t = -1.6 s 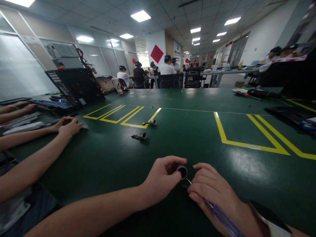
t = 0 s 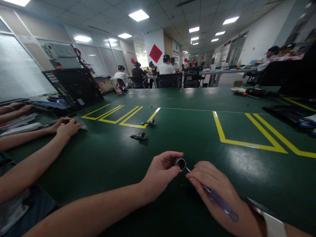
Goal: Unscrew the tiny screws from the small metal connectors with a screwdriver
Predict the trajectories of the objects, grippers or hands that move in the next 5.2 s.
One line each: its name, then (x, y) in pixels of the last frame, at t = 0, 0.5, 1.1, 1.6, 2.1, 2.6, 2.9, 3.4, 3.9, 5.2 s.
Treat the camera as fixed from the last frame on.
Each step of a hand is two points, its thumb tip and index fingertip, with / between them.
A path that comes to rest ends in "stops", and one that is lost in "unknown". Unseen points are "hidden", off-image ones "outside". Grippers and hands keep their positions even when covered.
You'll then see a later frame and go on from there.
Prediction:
purple-handled screwdriver: (210, 192) (210, 196) (205, 208) (204, 210) (204, 208) (203, 209) (219, 177) (207, 174) (215, 202) (212, 173)
right hand: (194, 180)/(186, 183) (193, 184)/(182, 184) (195, 189)/(182, 187) (192, 191)/(182, 193) (193, 190)/(186, 196) (192, 191)/(185, 197) (199, 172)/(198, 185) (192, 169)/(194, 182) (196, 190)/(195, 203) (196, 171)/(197, 186)

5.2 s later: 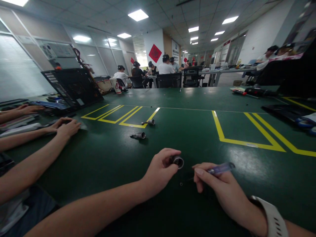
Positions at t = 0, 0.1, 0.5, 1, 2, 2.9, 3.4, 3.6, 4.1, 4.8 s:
purple-handled screwdriver: (210, 172) (205, 172) (203, 177) (212, 196) (210, 203) (219, 174) (222, 144) (220, 143) (209, 152) (213, 150)
metal socket connector: (178, 162) (177, 161) (178, 160) (179, 162) (182, 168) (179, 156) (190, 135) (189, 135) (189, 138) (189, 140)
left hand: (179, 167)/(183, 154) (178, 166)/(181, 152) (180, 166)/(178, 153) (182, 166)/(182, 155) (179, 168)/(188, 161) (183, 162)/(185, 148) (193, 142)/(191, 132) (195, 141)/(192, 132) (195, 142)/(191, 141) (194, 142)/(191, 142)
right hand: (195, 170)/(196, 185) (191, 168)/(193, 182) (188, 175)/(189, 190) (197, 185)/(188, 191) (189, 185)/(186, 193) (200, 165)/(195, 172) (215, 138)/(214, 141) (210, 140)/(211, 142) (202, 151)/(199, 152) (205, 147)/(202, 150)

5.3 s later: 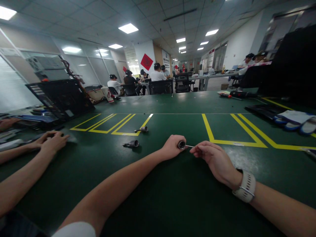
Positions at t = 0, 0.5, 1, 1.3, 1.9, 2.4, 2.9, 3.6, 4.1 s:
left hand: (188, 148)/(183, 148) (184, 146)/(183, 147) (189, 148)/(184, 148) (185, 148)/(184, 148) (189, 148)/(183, 147) (188, 148)/(183, 148) (188, 149)/(184, 148) (183, 145)/(182, 145) (180, 143)/(181, 145)
right hand: (198, 146)/(197, 148) (194, 151)/(192, 155) (199, 144)/(198, 147) (195, 150)/(193, 154) (200, 145)/(199, 147) (197, 146)/(195, 149) (198, 144)/(197, 147) (195, 148)/(192, 150) (194, 151)/(191, 155)

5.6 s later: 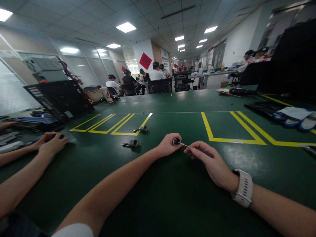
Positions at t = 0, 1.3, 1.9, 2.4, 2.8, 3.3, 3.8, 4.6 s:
purple-handled screwdriver: (197, 150) (196, 148) (196, 149) (199, 147) (211, 141) (211, 141) (197, 151) (196, 155)
metal socket connector: (176, 142) (176, 143) (175, 140) (176, 141) (181, 144) (183, 147) (172, 137) (177, 144)
left hand: (184, 146)/(179, 145) (184, 146)/(179, 146) (181, 143)/(177, 142) (180, 144)/(177, 143) (190, 148)/(183, 145) (188, 149)/(183, 147) (178, 142)/(173, 141) (182, 147)/(179, 146)
right hand: (192, 149)/(188, 151) (193, 145)/(190, 147) (194, 146)/(191, 150) (193, 147)/(191, 148) (202, 140)/(203, 139) (203, 140)/(204, 138) (195, 154)/(192, 153) (189, 154)/(185, 158)

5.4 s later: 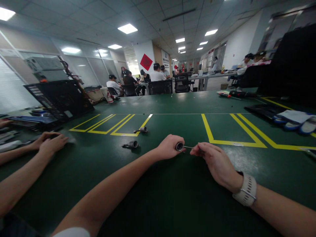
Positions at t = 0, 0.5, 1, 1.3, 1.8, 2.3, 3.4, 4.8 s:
purple-handled screwdriver: (198, 149) (198, 150) (198, 150) (198, 152) (204, 146) (187, 143) (194, 130) (242, 123)
metal socket connector: (179, 146) (179, 148) (177, 146) (173, 141) (176, 148) (173, 144) hidden hidden
left hand: (185, 150)/(181, 150) (179, 149)/(180, 150) (178, 147)/(178, 148) (179, 147)/(176, 145) (184, 162)/(179, 150) (180, 147)/(178, 142) (170, 145)/(169, 148) (141, 149)/(140, 141)
right hand: (198, 143)/(193, 150) (198, 142)/(194, 149) (199, 143)/(196, 149) (195, 146)/(193, 154) (198, 143)/(193, 142) (178, 144)/(178, 142) (191, 135)/(190, 136) (233, 127)/(235, 129)

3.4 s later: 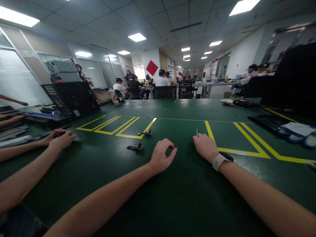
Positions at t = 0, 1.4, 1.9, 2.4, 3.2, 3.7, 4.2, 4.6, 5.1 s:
purple-handled screwdriver: (197, 136) (245, 132) (232, 130) (196, 149) (189, 158) (203, 144) (208, 144) (194, 151) (190, 183)
metal socket connector: (136, 147) (141, 147) (138, 148) (161, 168) (174, 181) (174, 181) (174, 181) (175, 182) (170, 170)
left hand: (175, 149)/(174, 151) (146, 151)/(145, 144) (140, 152)/(143, 143) (162, 175)/(167, 165) (146, 144)/(146, 141) (183, 150)/(184, 146) (204, 182)/(209, 172) (179, 194)/(188, 174) (170, 179)/(176, 171)
right hand: (195, 141)/(194, 142) (236, 135)/(238, 137) (230, 128)/(230, 125) (191, 151)/(187, 150) (185, 160)/(180, 160) (197, 145)/(195, 144) (202, 143)/(200, 143) (188, 153)/(185, 152) (187, 189)/(180, 188)

